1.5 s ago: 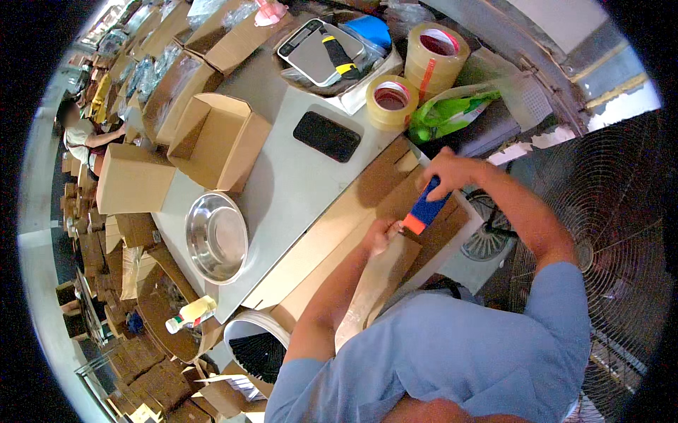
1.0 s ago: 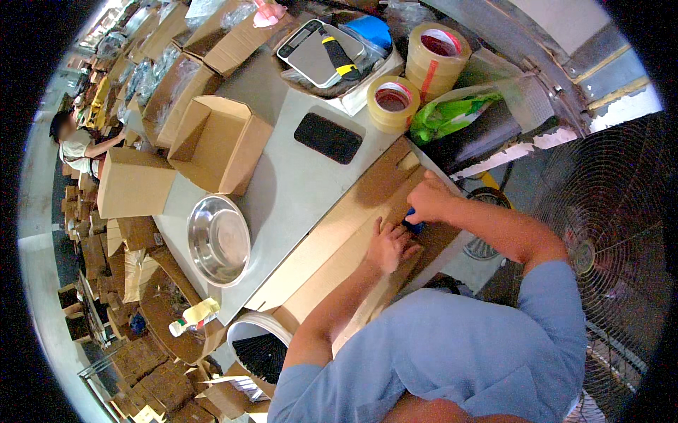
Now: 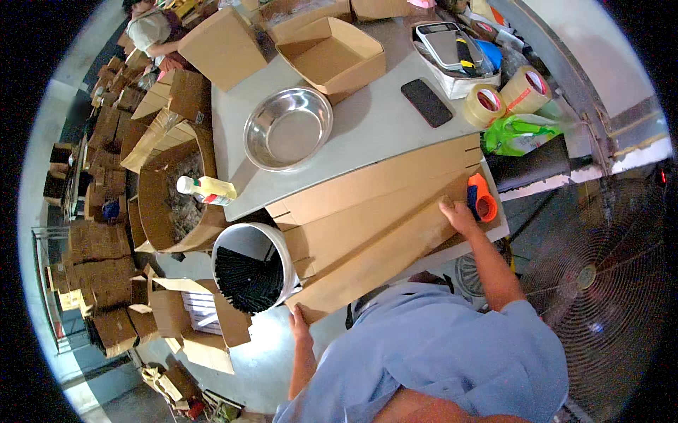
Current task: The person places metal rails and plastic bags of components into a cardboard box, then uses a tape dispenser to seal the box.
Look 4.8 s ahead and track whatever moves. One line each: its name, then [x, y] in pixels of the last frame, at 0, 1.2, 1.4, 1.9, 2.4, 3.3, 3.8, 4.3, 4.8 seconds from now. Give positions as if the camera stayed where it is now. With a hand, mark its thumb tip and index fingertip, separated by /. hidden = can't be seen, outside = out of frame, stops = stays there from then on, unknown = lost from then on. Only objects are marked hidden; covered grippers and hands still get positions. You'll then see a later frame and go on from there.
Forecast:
long taped cardboard box: [376, 259] [462, 420] outside outside hidden hidden hidden hidden hidden
bunch of black metal rods: hidden hidden hidden hidden hidden hidden [256, 272] [295, 206] [368, 204]
left hand: [294, 307]/[293, 304] [436, 350]/[432, 347] [467, 393]/[461, 391] outside [325, 303]/[317, 295] [286, 261]/[282, 262] [264, 264]/[272, 265] [344, 235]/[335, 227] [223, 301]/[216, 307]
right hand: [437, 207]/[444, 201] outside outside outside [456, 392]/[463, 385] [410, 312]/[416, 297] [397, 266]/[397, 251] [303, 226]/[299, 214] [386, 202]/[380, 194]

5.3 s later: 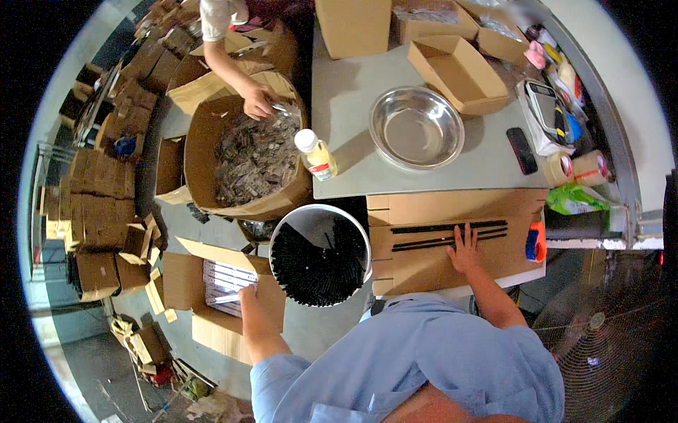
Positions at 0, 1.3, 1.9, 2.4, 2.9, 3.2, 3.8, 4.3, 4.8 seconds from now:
orange and blue tape dispenser: [536, 242] [535, 223] [500, 158] stops
bunch of black metal rods: [449, 234] [474, 233] [454, 230] stops
white metal drawer rails: [228, 298] [452, 226] [445, 224] stops
plastic bag of black parts: hidden [411, 130] [411, 130] [419, 123] [499, 222] [488, 227] [506, 223] [494, 223] [514, 221]
plastic bag of black parts: hidden [385, 142] [385, 142] [385, 142] [360, 109] [362, 104] [480, 230] [494, 224] [494, 224]
left hand: [247, 282]/[239, 286] [408, 241]/[406, 223] [410, 240]/[402, 221] [417, 180]/[413, 159] [385, 123]/[374, 109] [367, 116]/[364, 113] [474, 261]/[483, 246] [418, 274]/[435, 264] [415, 239]/[414, 211]
right hand: [451, 248]/[459, 225] [525, 237]/[524, 230] [436, 158]/[429, 135] [423, 140]/[418, 119] [497, 250]/[492, 239] [496, 245]/[498, 228] [481, 231]/[480, 221] [513, 219]/[521, 214] [497, 253]/[503, 224]

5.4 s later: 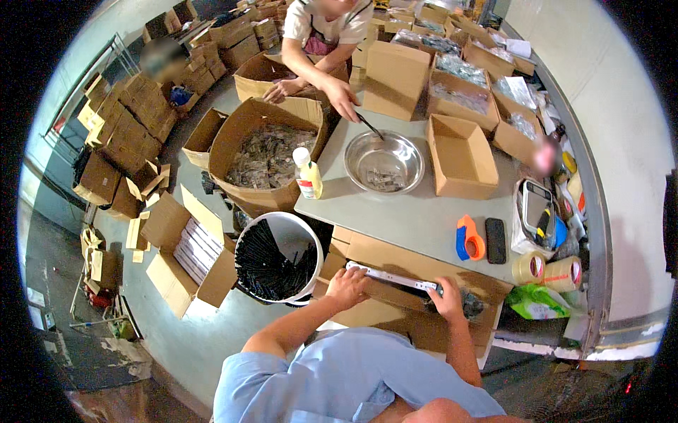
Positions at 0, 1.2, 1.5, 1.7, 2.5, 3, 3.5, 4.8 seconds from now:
clear bags of metal hinges: [381, 178] [385, 175] [405, 250] [410, 304] [419, 294] [404, 314] [405, 309] [419, 309]
left hand: [367, 297]/[367, 280] [372, 294]/[373, 289] [367, 296]/[371, 288] [368, 301]/[367, 292] [364, 303]/[360, 296] [358, 308]/[358, 302] [361, 306]/[358, 303] [368, 306]/[368, 304]
right hand: [430, 290]/[437, 280] [402, 187]/[404, 178] [422, 263]/[422, 254] [424, 313]/[421, 304] [435, 302]/[434, 293] [408, 317]/[408, 316] [406, 302]/[408, 293] [420, 194]/[425, 188]

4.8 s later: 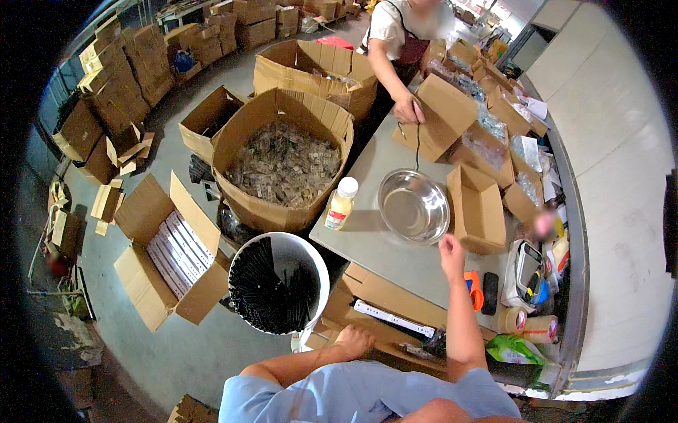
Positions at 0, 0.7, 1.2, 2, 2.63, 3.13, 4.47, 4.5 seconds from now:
long fold-up cardboard box: [392, 328] [389, 329] [389, 329] [388, 326] [411, 335] [411, 335] [403, 334] [403, 333]
black curved handles: hidden [400, 218] [408, 206] [424, 214] [394, 328] [392, 349] hidden hidden
left hand: [368, 345]/[366, 342] [368, 345]/[371, 338] [369, 344]/[372, 337] [371, 339]/[372, 332] [385, 326]/[389, 336] [387, 343]/[387, 340] [363, 346]/[364, 343] [363, 346]/[364, 343]
right hand: [437, 243]/[442, 238] [410, 213]/[414, 212] [403, 210]/[409, 213] [431, 211]/[431, 208] [388, 351]/[394, 346] [402, 336]/[398, 336] [428, 307]/[433, 296] [428, 296]/[429, 287]

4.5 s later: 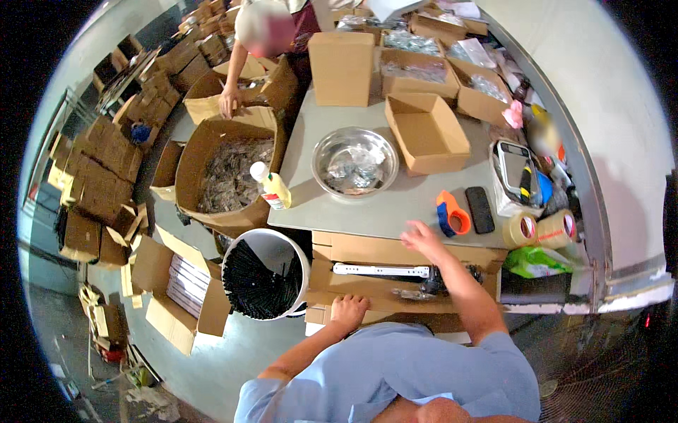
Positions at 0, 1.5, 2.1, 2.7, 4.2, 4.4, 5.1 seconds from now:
stainless steel bowl: [355, 163] [403, 261] [388, 184] [379, 186] stops
clear bags of small hardware: [356, 168] [384, 285] [387, 283] [389, 284] [395, 284] [395, 284] hidden
left hand: [362, 306]/[363, 303] [367, 307]/[370, 288] [374, 314]/[370, 285] [372, 313]/[379, 283] [382, 308]/[375, 278] [381, 307]/[372, 277] [381, 283]/[372, 266]
right hand: [406, 235]/[408, 225] [450, 272]/[447, 253] [414, 206]/[417, 202] [423, 273]/[429, 259] [423, 255]/[431, 239] [425, 258]/[432, 242] [422, 292]/[430, 276]

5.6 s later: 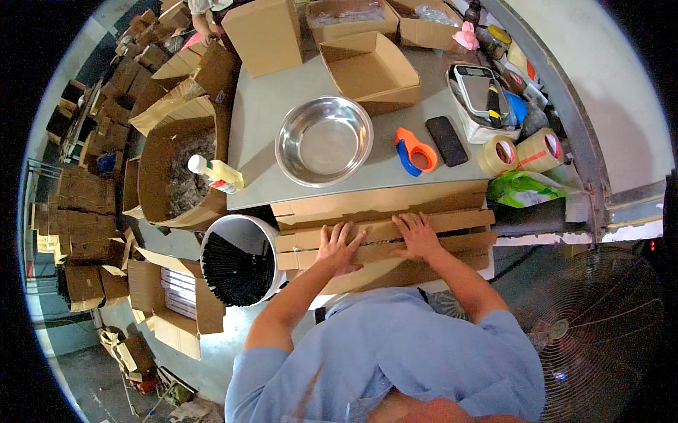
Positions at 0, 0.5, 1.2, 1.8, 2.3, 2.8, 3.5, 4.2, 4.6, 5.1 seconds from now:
orange and blue tape dispenser: [414, 152] [414, 152] [444, 181] [450, 251] [446, 285] [395, 285] [351, 288] [396, 229] [403, 250] [403, 250]
long fold-up cardboard box: [383, 239] [393, 242] [381, 241] [385, 239] [387, 238] [377, 240] [367, 241] [370, 236] [354, 244] [354, 240]
left hand: [362, 266]/[364, 229] [372, 266]/[375, 233] [428, 256]/[437, 233] [426, 256]/[434, 235] [443, 245]/[449, 223] [356, 261]/[367, 237] [336, 262]/[341, 242] [364, 252]/[366, 228] [318, 237]/[292, 254] [313, 240]/[293, 249]
right hand: [396, 252]/[398, 217] [435, 260]/[436, 218] [445, 194]/[451, 174] [451, 248]/[448, 233] [451, 278]/[448, 272] [399, 269]/[396, 261] [353, 275]/[356, 264] [389, 257]/[387, 232] [309, 232]/[296, 214] [304, 231]/[299, 226]

